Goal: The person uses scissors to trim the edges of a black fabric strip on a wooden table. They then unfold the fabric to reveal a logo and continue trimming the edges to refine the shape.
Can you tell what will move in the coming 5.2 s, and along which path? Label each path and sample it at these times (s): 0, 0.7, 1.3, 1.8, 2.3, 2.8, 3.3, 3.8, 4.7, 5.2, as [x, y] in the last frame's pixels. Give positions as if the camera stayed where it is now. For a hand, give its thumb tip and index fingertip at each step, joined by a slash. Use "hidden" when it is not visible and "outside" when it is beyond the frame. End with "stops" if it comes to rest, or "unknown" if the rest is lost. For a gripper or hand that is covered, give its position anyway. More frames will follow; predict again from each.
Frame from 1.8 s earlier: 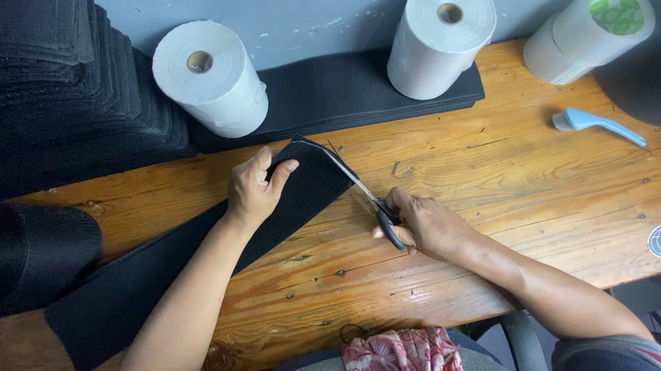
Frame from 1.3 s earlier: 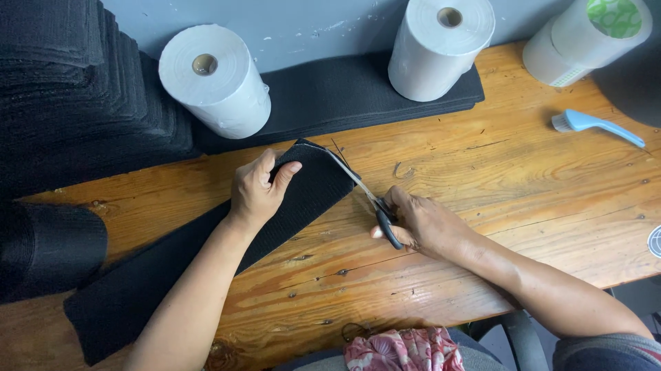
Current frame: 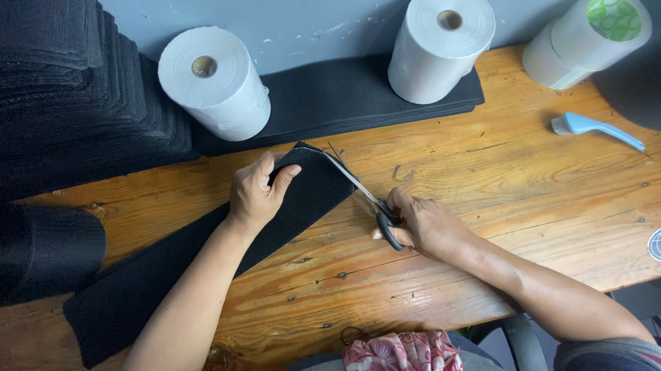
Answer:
left hand: [297, 163]/[287, 168] [300, 167]/[290, 171] [299, 166]/[291, 170] [304, 172]/[292, 174] [303, 171]/[291, 173] [302, 172]/[292, 175] [302, 170]/[291, 173] [305, 175]/[293, 176] [303, 173]/[291, 177] [311, 175]/[294, 182]

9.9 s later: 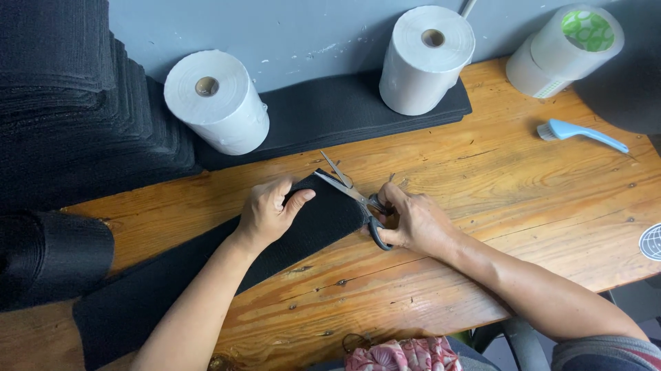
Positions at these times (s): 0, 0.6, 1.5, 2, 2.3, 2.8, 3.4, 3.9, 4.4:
left hand: [310, 191]/[294, 196] [312, 192]/[297, 195] [316, 196]/[297, 201] [317, 197]/[304, 198] [315, 197]/[303, 195] [317, 200]/[306, 197] [315, 198]/[306, 195] [318, 201]/[308, 198] [321, 204]/[307, 204]

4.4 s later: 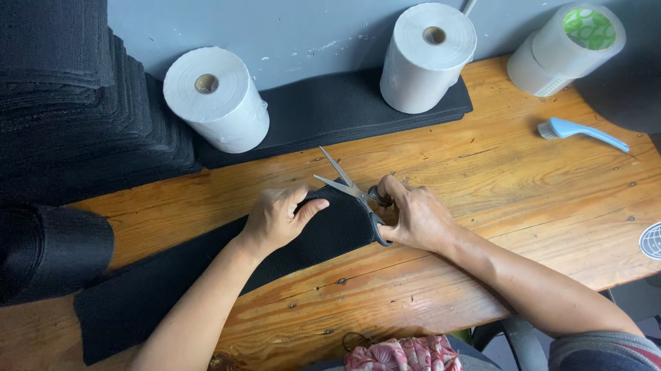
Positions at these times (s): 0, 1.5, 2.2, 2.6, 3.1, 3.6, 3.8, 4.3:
black-handled scissors: [362, 196] [372, 188] [368, 190] [372, 188] [384, 169] [379, 168] [379, 170] [369, 189]
left hand: [322, 202]/[308, 202] [325, 198]/[296, 209] [320, 183]/[297, 200] [321, 179]/[300, 196] stops
right hand: [371, 227]/[382, 201] [375, 209]/[384, 191] [359, 212]/[365, 192] [362, 209]/[369, 190] [374, 194]/[380, 182] [379, 193]/[385, 177] [378, 193]/[385, 178] [361, 212]/[365, 194]

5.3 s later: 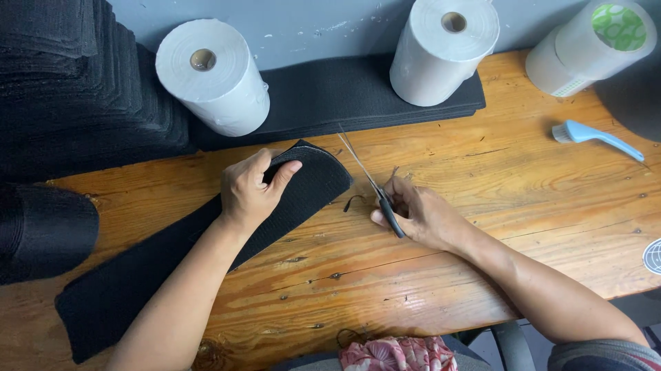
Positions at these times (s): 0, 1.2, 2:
black-handled scissors: [378, 193] [367, 200] [367, 200]
right hand: [374, 216]/[386, 208] [368, 230]/[381, 213] [366, 233]/[387, 212]

